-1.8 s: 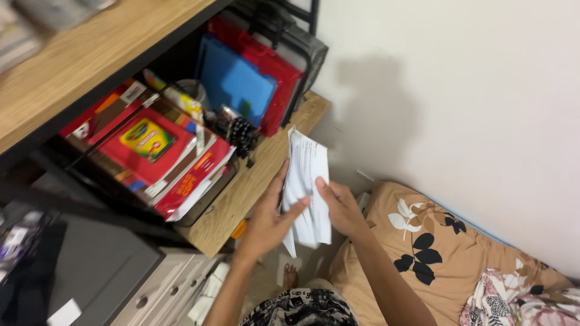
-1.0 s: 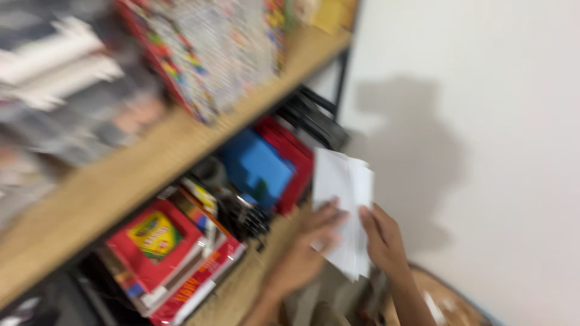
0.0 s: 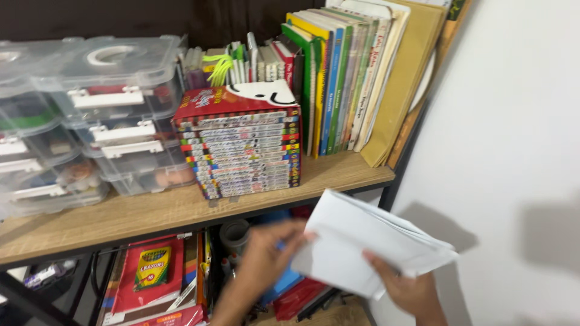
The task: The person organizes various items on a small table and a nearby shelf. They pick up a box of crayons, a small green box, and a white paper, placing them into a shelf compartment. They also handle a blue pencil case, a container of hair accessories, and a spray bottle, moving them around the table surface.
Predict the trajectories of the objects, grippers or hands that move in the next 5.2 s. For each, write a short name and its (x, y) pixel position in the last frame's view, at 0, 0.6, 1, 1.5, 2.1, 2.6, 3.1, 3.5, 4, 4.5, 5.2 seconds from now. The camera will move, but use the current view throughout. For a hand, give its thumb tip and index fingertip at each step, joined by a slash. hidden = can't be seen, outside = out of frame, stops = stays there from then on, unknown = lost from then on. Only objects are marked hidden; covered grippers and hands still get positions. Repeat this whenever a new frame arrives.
stack of white papers: (367, 246) (334, 124) (326, 109) (322, 95) (316, 99) (313, 96) hidden hidden hidden hidden hidden
left hand: (307, 235)/(311, 226) (313, 71)/(306, 62) (309, 64)/(305, 59) (301, 80)/(312, 50) (309, 85)/(308, 59) (315, 83)/(304, 53) (312, 58)/(320, 43) (296, 164)/(301, 137) outside outside outside
right hand: (371, 252)/(385, 230) (338, 144)/(339, 148) (326, 135)/(327, 136) (320, 127)/(324, 141) (317, 128)/(321, 132) (309, 122)/(323, 124) (317, 119)/(335, 113) (329, 194)/(325, 192) (259, 314)/(256, 315) outside outside

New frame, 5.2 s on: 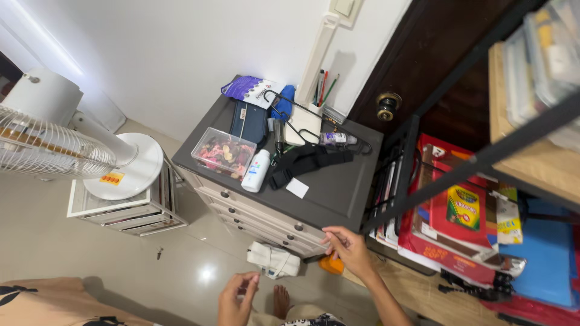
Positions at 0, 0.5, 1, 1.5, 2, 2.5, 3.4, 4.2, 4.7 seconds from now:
purple and white face mask packet: (254, 91) (254, 91) (238, 59) (218, 72) (312, 121) (309, 149) (308, 126) (243, 58) (243, 58)
navy pencil case with white stripe: (248, 122) (248, 122) (248, 122) (248, 122) (239, 115) (232, 94) (213, 75) (191, 91) (188, 96)
left hand: (255, 278)/(256, 274) (216, 116)/(214, 108) (223, 69)/(228, 60) (215, 80)/(225, 83) (230, 108)/(224, 100) (229, 87)/(227, 83) (207, 64)/(223, 77) (178, 79)/(191, 86) (174, 82)/(188, 90)
right hand: (329, 236)/(323, 230) (289, 172)/(287, 166) (263, 138)/(265, 136) (230, 100)/(242, 97) (313, 153)/(322, 152) (314, 189)/(324, 188) (324, 168)/(338, 176) (243, 121)/(255, 113) (263, 139)/(279, 142)

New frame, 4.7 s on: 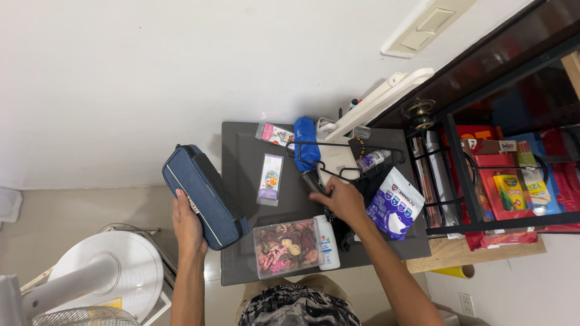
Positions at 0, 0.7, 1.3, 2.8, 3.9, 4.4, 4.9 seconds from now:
navy pencil case with white stripe: (204, 197) (194, 212) (193, 212) (205, 210) (193, 219) (191, 219) (195, 222)
small clear bottle with purple label: (373, 159) (373, 159) (373, 159) (368, 155) (243, 151) stops
small flat purple cartoon packet: (270, 179) (270, 179) (270, 179) (270, 179) (270, 179) (264, 160) (248, 127)
black keychain tool with clip: (314, 184) (251, 160) (250, 123) (247, 128) stops
left hand: (177, 191)/(190, 182) (176, 208)/(189, 196) (175, 210)/(191, 199) (177, 204)/(193, 195) (167, 214)/(184, 202) stops
right hand: (315, 199)/(332, 194) (267, 153)/(270, 157) (241, 150)/(244, 147) (373, 149)/(381, 158) (254, 158)/(270, 142) (264, 173)/(277, 163) (265, 146)/(270, 130)

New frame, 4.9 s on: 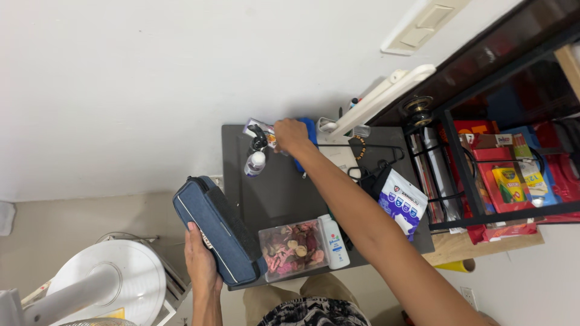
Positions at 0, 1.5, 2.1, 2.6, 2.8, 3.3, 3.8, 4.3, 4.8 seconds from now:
navy pencil case with white stripe: (217, 231) (221, 215) (234, 233) (349, 222) (385, 199) (420, 170) (443, 167) stops
clear box of pink potpourri: (293, 249) (295, 253) (354, 207) (452, 243) (471, 263) (512, 292) (511, 291) (508, 295) (495, 293)
clear plastic box lid: (293, 249) (295, 253) (355, 205) (454, 243) (475, 263) (514, 291) (515, 290) (512, 293) (498, 291)
black clothes hanger: (355, 157) (355, 157) (355, 157) (355, 157) (355, 157) (355, 157) (352, 155) (393, 158) (446, 179)
small flat purple cartoon packet: (260, 132) (268, 155) stops
left hand: (190, 226)/(202, 213) (189, 208)/(201, 199) (208, 218)/(204, 216) (333, 190)/(317, 180) (368, 170)/(354, 171) (402, 152)/(387, 151) (356, 177)/(359, 168) (391, 183)/(383, 184) (438, 224)/(443, 209)
right hand: (278, 152)/(282, 136) (314, 284)/(301, 225) (359, 242)/(372, 183) (431, 272)/(467, 224) (446, 289)/(486, 247) (484, 318)/(519, 279) (487, 315)/(515, 277) (486, 318)/(508, 275) (479, 314)/(493, 267)

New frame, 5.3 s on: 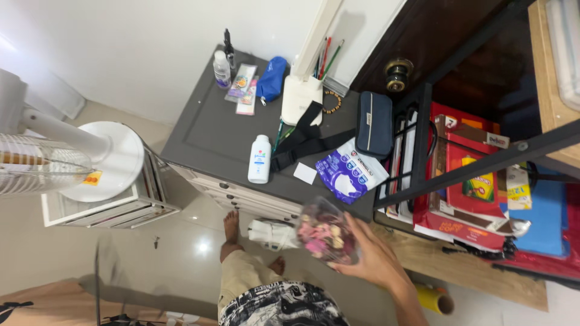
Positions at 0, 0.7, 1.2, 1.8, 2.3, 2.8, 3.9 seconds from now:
purple and white face mask packet: (352, 172) (352, 172) (352, 170) (366, 133) (371, 120) stops
clear box of pink potpourri: (326, 232) (367, 260) (402, 317) (397, 289) (401, 284) (343, 174) (318, 131)
clear plastic box lid: (328, 230) (370, 260) (410, 321) (403, 289) (410, 285) (343, 172) (319, 130)
black fabric strap: (304, 140) (304, 140) (304, 140) (304, 140) (321, 129) (308, 94) (346, 55)
left hand: (171, 279)/(166, 277) (255, 208)/(252, 192) (355, 191)/(338, 145) (368, 125)/(358, 120) (315, 152)/(309, 122) (308, 110)/(304, 84) (337, 73)/(346, 32)
right hand: (336, 271)/(349, 209) (367, 299)/(395, 245) outside (387, 320)/(430, 287) (395, 309)/(434, 281) (340, 207)/(371, 164) (300, 157)/(344, 134)

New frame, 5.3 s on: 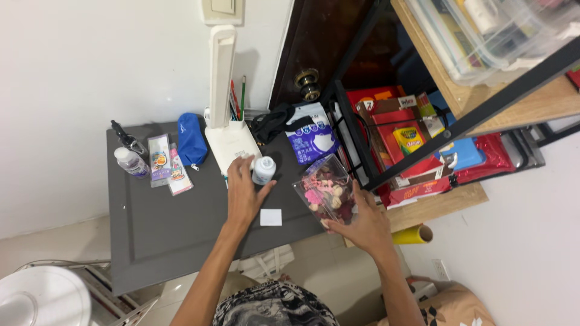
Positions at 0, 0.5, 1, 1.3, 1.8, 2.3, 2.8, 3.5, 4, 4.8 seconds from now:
clear box of pink potpourri: (326, 190) (244, 238) (135, 253) (145, 249) (149, 236) (157, 231) (163, 234) (170, 215) stops
clear plastic box lid: (326, 188) (249, 236) (230, 207) (210, 256) (188, 247) (166, 251) (169, 247) hidden hidden hidden
small translucent cap: hidden hidden hidden hidden hidden hidden hidden (218, 212) (211, 174) hidden
left hand: (274, 182)/(253, 156) (239, 278)/(210, 203) (137, 292)/(71, 247) (142, 288)/(91, 238) (133, 273)/(87, 232) (148, 270)/(105, 217) (146, 272)/(116, 219) (157, 265)/(124, 210) (158, 255)/(115, 205) (252, 177)/(254, 157)
right hand: (327, 224)/(358, 180) (270, 275)/(265, 206) (251, 212)/(221, 204) (210, 221)/(210, 245) (202, 218)/(197, 214) (196, 224)/(202, 219) (204, 232)/(210, 227) (215, 211)/(217, 201) (208, 180)/(210, 168) (326, 239)/(326, 230)

